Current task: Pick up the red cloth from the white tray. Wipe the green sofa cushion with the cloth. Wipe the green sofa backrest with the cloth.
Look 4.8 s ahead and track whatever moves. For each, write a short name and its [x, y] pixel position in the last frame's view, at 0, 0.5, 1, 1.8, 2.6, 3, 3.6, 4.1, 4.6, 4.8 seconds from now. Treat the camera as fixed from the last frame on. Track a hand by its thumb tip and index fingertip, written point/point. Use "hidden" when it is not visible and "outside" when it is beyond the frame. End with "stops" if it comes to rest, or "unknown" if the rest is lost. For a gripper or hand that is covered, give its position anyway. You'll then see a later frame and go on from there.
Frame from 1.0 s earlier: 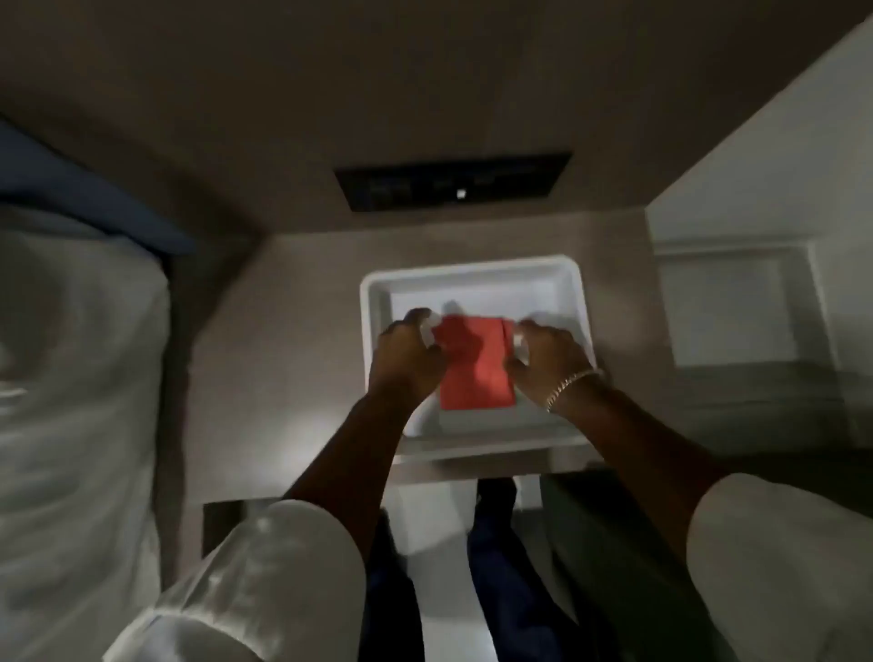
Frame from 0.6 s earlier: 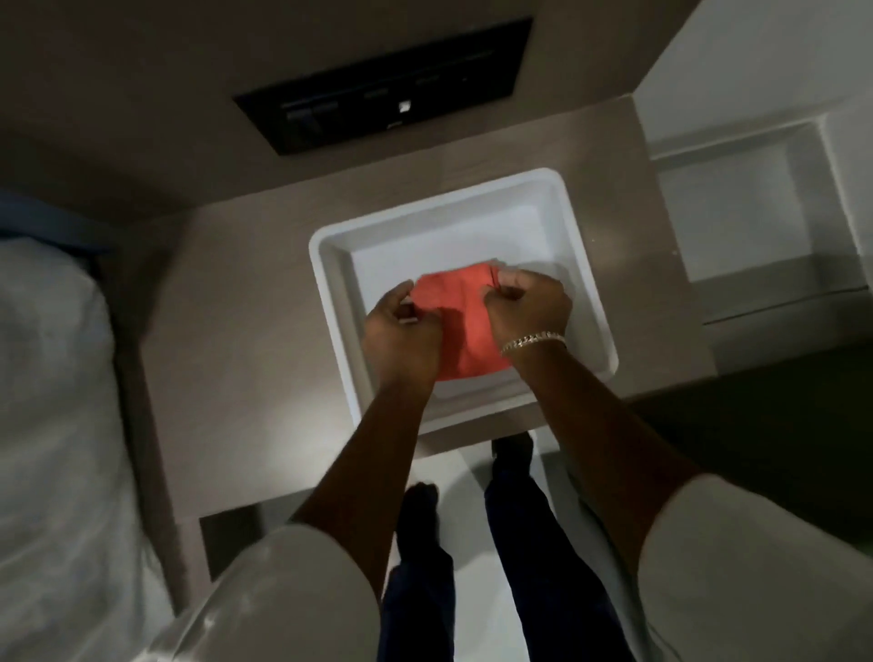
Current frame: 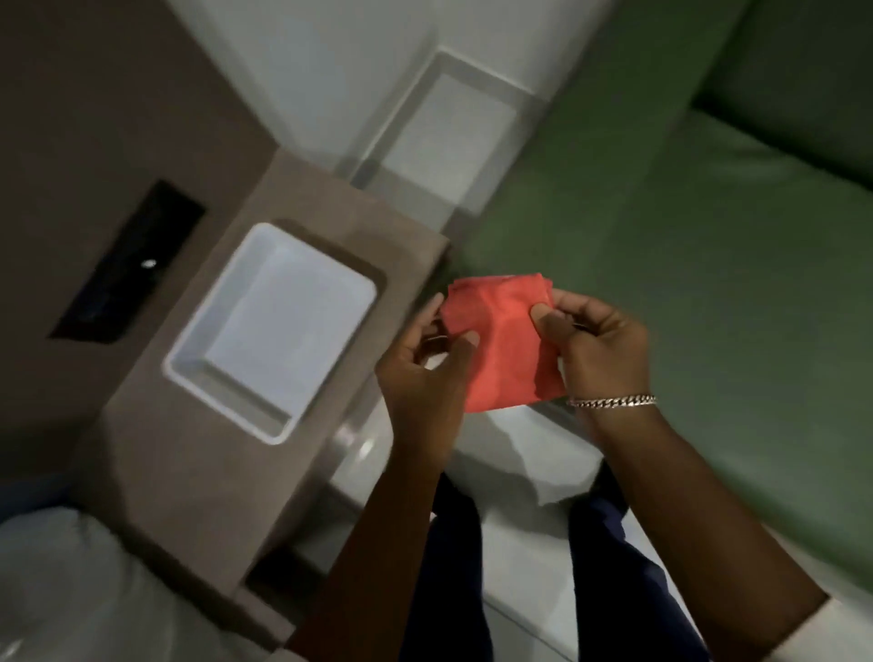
folded red cloth: [502, 341] [854, 406] outside outside outside outside outside outside outside outside
left hand: [474, 336]/[448, 292] [842, 398]/[825, 352] [783, 284]/[774, 230] [774, 250]/[770, 198] [774, 253]/[767, 204] outside outside outside outside outside
right hand: [535, 312]/[534, 296] outside [829, 347]/[850, 311] outside outside outside outside outside outside outside

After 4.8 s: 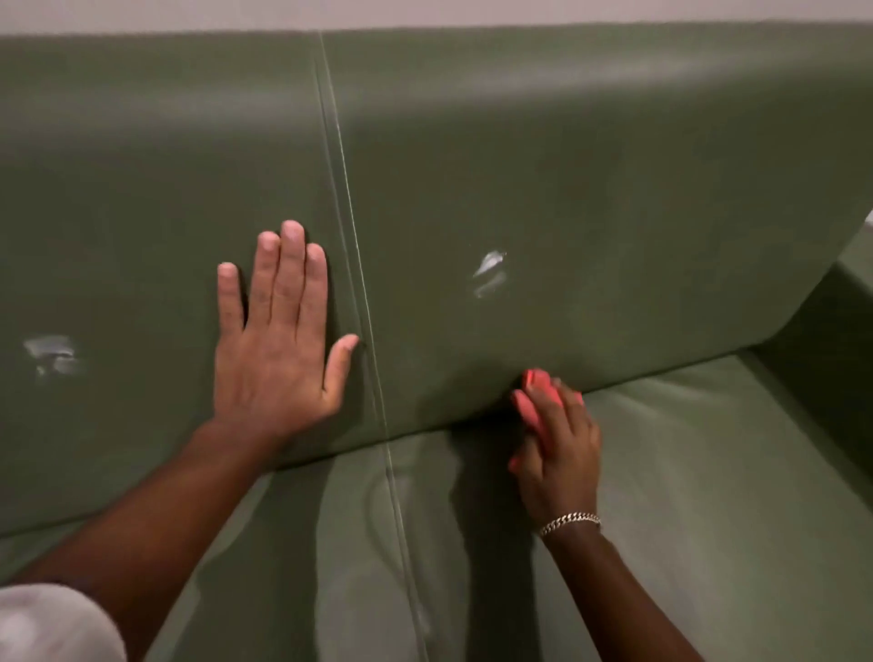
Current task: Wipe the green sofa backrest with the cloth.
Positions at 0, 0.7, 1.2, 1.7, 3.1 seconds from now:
folded red cloth: [543, 412] [479, 273] [425, 193] [269, 281] hidden
left hand: [349, 331]/[301, 241] [351, 328]/[310, 245] [137, 261]/[81, 126] outside unknown
right hand: [530, 433]/[524, 382] [431, 294]/[449, 242] [355, 203]/[406, 138] [208, 286]/[257, 235] unknown

